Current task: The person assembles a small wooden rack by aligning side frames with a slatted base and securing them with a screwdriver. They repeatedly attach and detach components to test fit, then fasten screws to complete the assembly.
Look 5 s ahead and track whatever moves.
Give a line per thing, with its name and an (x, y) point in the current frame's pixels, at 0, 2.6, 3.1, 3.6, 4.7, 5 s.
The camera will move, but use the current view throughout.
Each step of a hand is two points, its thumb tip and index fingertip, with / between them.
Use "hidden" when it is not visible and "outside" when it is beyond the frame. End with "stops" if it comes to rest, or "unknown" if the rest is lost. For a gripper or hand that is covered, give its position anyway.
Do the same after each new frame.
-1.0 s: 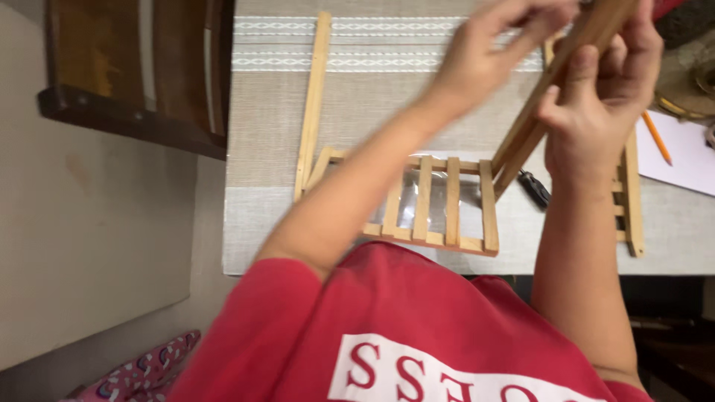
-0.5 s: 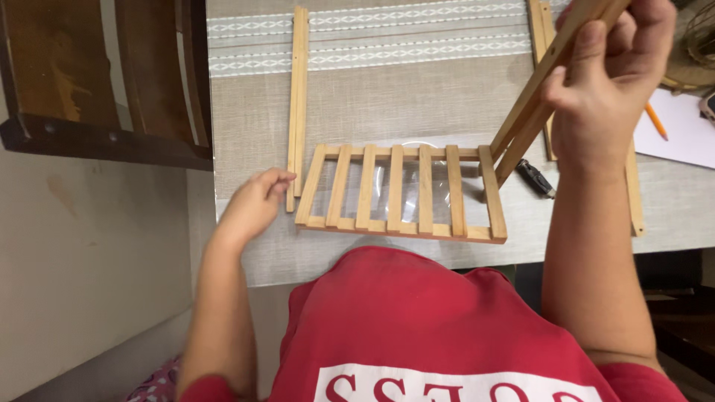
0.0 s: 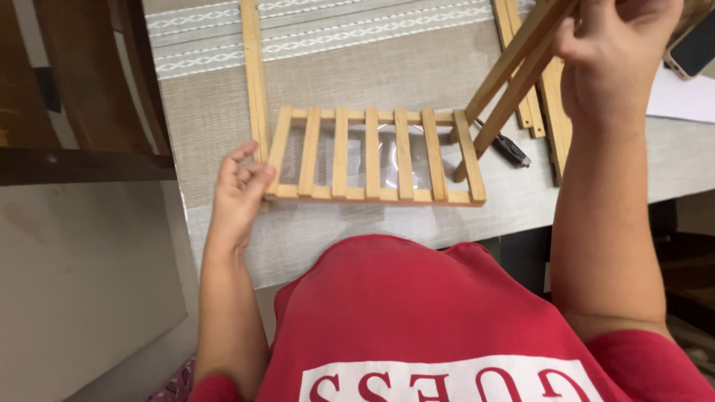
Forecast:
slatted wooden shelf panel: (375, 156) (353, 142) (369, 141) (378, 172) (389, 147) (373, 156)
hinged pair of wooden legs: (523, 67) hidden (518, 55) hidden (519, 98) (495, 117)
left hand: (271, 168)/(254, 145) (241, 129)/(250, 119) (271, 164)/(260, 117) (273, 141)/(273, 135) (281, 116)/(281, 122) (261, 109)/(273, 119)

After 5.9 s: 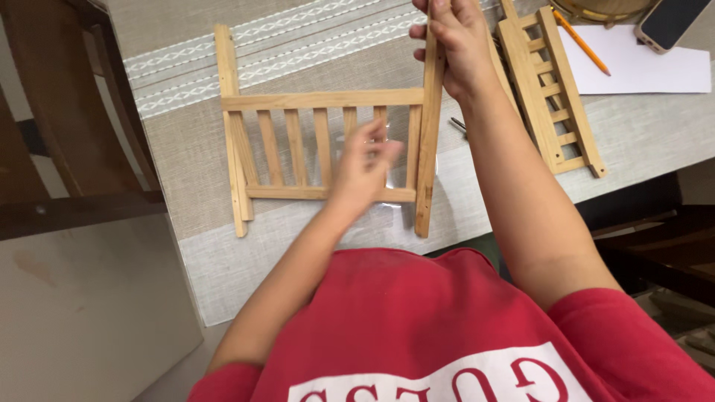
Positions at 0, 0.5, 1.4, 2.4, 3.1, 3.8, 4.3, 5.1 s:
slatted wooden shelf panel: (324, 147) (311, 133) (323, 132) (327, 131) (323, 121) (325, 122) (328, 126) (338, 140)
hinged pair of wooden legs: (431, 100) (421, 83) (421, 100) (427, 106) (424, 107) (426, 107) (420, 110) (421, 114)
black-handled screwdriver: (459, 126) (459, 126) (471, 173) (479, 178) (467, 169) (467, 175) (489, 140) (456, 125)
left hand: (390, 147)/(378, 124) (423, 122)/(408, 109) (427, 120)/(414, 112) (428, 120)/(416, 110) (425, 115)/(417, 107) (426, 118)/(419, 109) (426, 114)/(410, 109) (442, 114)/(409, 93)
right hand: outside (448, 38)/(450, 15) (461, 206)/(450, 188) (475, 200)/(459, 191) (460, 190)/(459, 172) (460, 190)/(456, 183) (488, 160)/(488, 148) (462, 142)/(469, 119)

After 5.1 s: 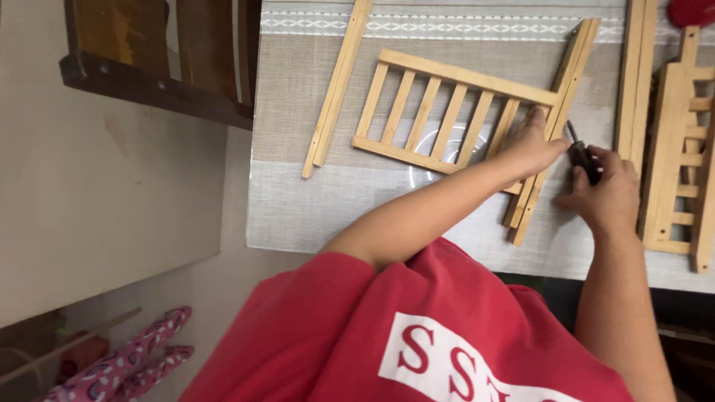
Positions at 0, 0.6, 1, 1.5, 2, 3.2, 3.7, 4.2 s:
slatted wooden shelf panel: (449, 118) (467, 118) (467, 110) (477, 106) stops
hinged pair of wooden legs: (554, 128) (573, 129) (578, 114) (581, 82) stops
hinged pair of wooden legs: (338, 80) (362, 46) (365, 63) (370, 66) (371, 71) (388, 82) (386, 86) (384, 90)
black-handled screwdriver: (581, 156) (595, 138) stops
left hand: (575, 138)/(545, 101) (351, 127)/(336, 101) (366, 131)/(351, 107) (377, 135)/(359, 109) (380, 137)/(361, 112) (388, 153)/(378, 129) (392, 153)/(374, 129) (398, 156)/(387, 133)
right hand: (573, 176)/(595, 156) (566, 168)/(590, 140) (545, 159)/(563, 130) (588, 131)/(625, 102) (654, 107)/(663, 100) (426, 137)/(433, 131) (433, 141)/(439, 136) (418, 147)/(422, 140)

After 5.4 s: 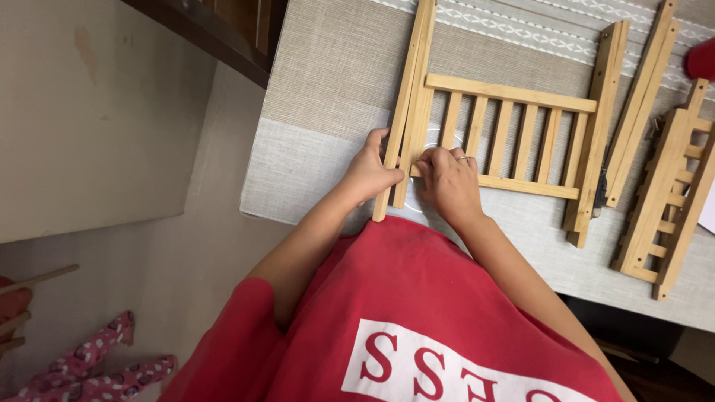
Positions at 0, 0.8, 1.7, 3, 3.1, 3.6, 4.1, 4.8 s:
slatted wooden shelf panel: (502, 138) (502, 138) (527, 93) (620, 63) (620, 56) (602, 65) (614, 64) (612, 70)
hinged pair of wooden legs: (597, 132) (597, 132) (591, 123) (543, 103) (542, 94) stops
hinged pair of wooden legs: (409, 98) (416, 100) (465, 76) outside outside outside outside outside
small metal screw: hidden hidden (502, 109) outside outside outside outside outside
left hand: (401, 173)/(388, 132) (415, 155)/(403, 143) (446, 116)/(444, 80) outside outside outside outside outside
right hand: (419, 164)/(430, 159) (426, 162)/(435, 157) (498, 114)/(497, 115) outside outside outside outside outside

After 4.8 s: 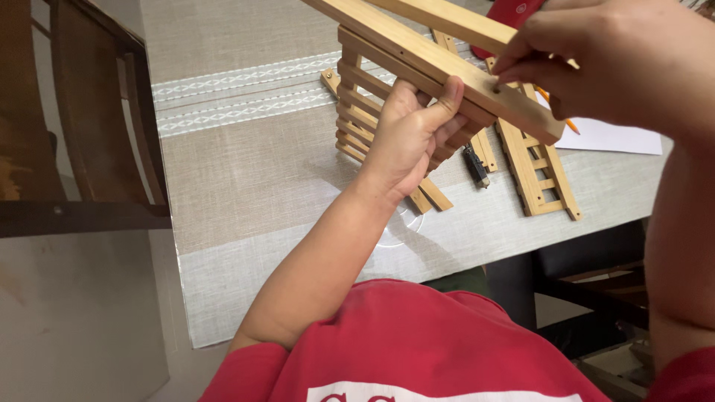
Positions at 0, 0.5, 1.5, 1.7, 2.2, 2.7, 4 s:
slatted wooden shelf panel: (382, 103) (380, 100) (369, 88) (371, 81) (355, 74) (306, 102) (277, 129)
hinged pair of wooden legs: (372, 134) (371, 133) (367, 132) (365, 126) (371, 129) (346, 143) (335, 147)
hinged pair of wooden legs: (430, 47) (400, 25) (403, 29) (432, 20) outside outside (280, 43)
small metal screw: (497, 85) hidden hidden hidden (429, 9) (411, 42) (378, 91)
left hand: (454, 78)/(462, 69) (452, 78)/(456, 66) (376, 19)/(377, 7) (400, 6)/outside (381, 8)/(385, 5) (370, 39)/(365, 32) (313, 96)/(318, 79)
right hand: (511, 78)/(507, 58) (503, 92)/(503, 73) (430, 57)/(429, 40) (447, 50)/(442, 23) (431, 54)/outside (413, 80)/(408, 27) (389, 103)/(378, 61)

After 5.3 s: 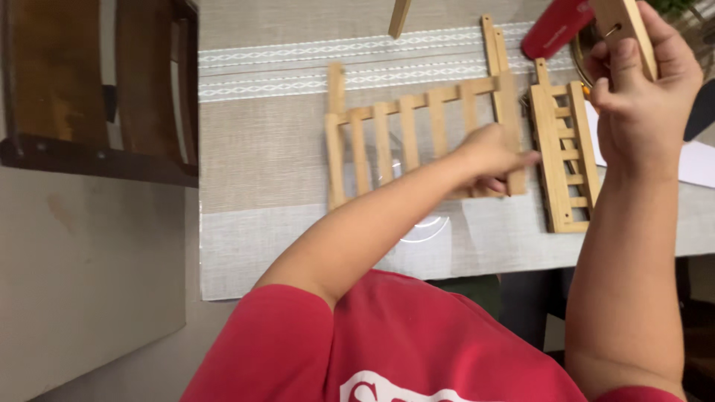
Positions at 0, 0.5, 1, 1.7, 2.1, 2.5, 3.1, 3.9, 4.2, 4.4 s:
slatted wooden shelf panel: (422, 145) (371, 136) (377, 128) (380, 138) (376, 141) (374, 145) (372, 151) (362, 162) (354, 167) (349, 167)
hinged pair of wooden legs: (336, 140) (297, 143) (312, 142) (320, 141) (317, 137) (310, 141) (297, 147) (280, 162) (273, 169) (269, 168)
hinged pair of wooden legs: (620, 22) (468, 35) (460, 63) (452, 105) (449, 114) (447, 118) (451, 127) (435, 126) (426, 132) (421, 133)
small metal screw: (612, 30) hidden hidden (466, 167) (459, 172) (457, 175) hidden hidden hidden (441, 190)
left hand: (538, 156)/(520, 161) (471, 142)/(459, 143) (460, 130)/(458, 131) (450, 142)/(445, 136) (446, 146)/(434, 136) (445, 151)/(430, 139) (447, 161)/(444, 139) (420, 198)/(432, 176) (418, 192)/(423, 179) (419, 196)/(418, 187)
right hand: (624, 39)/(626, 17) (654, 63)/(663, 33) (599, 66)/(608, 35) (470, 173)/(472, 159) (462, 175)/(465, 163) (459, 178)/(461, 167) (460, 189)/(468, 177) (451, 195)/(459, 181) (445, 196)/(450, 183) (443, 194)/(446, 183)

